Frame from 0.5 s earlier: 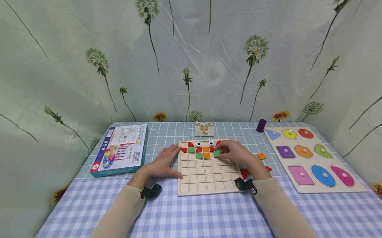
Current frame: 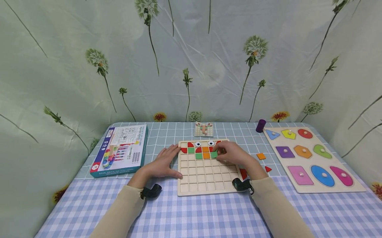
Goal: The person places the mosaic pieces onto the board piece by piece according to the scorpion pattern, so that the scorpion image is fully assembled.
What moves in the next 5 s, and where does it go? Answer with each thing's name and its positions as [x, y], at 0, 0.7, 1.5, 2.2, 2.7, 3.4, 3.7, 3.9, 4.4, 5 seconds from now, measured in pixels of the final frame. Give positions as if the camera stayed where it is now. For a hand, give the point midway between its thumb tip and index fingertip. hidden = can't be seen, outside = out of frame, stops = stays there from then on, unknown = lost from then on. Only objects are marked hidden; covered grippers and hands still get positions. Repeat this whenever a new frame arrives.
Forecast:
orange square tile: hidden hidden [251, 171] [251, 171] [250, 170] [246, 163] [244, 163] [239, 161] [227, 155] [218, 159]
right hand: [213, 156] [214, 155] [223, 156] [238, 158] [246, 170] [244, 165] [241, 163] [237, 158] [225, 156] [216, 159]

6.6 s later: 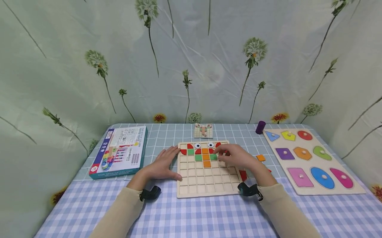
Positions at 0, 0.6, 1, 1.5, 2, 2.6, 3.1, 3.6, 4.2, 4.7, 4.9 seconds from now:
red quarter-circle tile: [243, 158] [243, 158] [243, 158] [242, 156] [243, 151] [238, 152] [229, 155] [222, 157] [216, 162] stops
right hand: [215, 157] [234, 152] [238, 156] [239, 159] [239, 154] [235, 152] [227, 153] [220, 156] [214, 161] stops

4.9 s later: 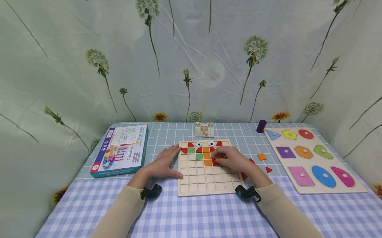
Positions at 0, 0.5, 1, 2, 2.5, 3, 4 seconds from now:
red quarter-circle tile: [252, 161] [252, 161] [252, 161] [252, 161] [251, 161] [247, 159] [238, 149]
right hand: [212, 161] [211, 163] [215, 161] [245, 158] [248, 164] [245, 161] [233, 152]

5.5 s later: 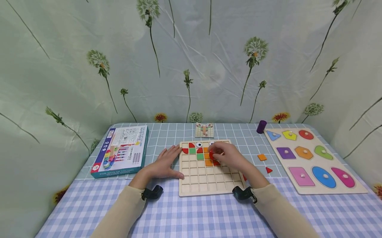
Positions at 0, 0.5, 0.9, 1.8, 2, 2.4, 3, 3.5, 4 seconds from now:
red quarter-circle tile: [212, 155] [204, 160] [203, 162] stops
right hand: [209, 154] [201, 160] [200, 161] [199, 162] [199, 163] [199, 163] [207, 157] [222, 152] [238, 147]

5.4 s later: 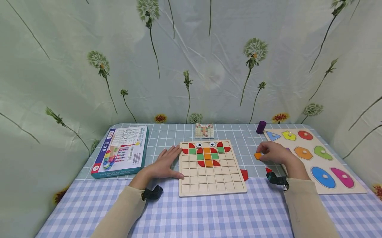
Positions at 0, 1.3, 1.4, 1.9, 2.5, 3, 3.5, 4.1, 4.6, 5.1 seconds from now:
orange square tile: [258, 155] [243, 150] [241, 150] [233, 150] [224, 155] [215, 161] [210, 167] stops
right hand: [257, 158] [240, 150] [239, 149] [231, 149] [221, 154] [211, 161] [207, 167] [207, 168] [208, 170] [212, 163]

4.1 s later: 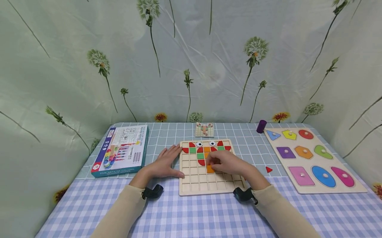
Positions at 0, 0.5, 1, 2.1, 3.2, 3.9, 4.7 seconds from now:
red triangle tile: [244, 172] [244, 172] [244, 172] [245, 172] [246, 161] [246, 161] [238, 158]
right hand: [207, 168] [208, 169] [212, 162] [240, 167] [243, 163] [244, 162] [234, 160]

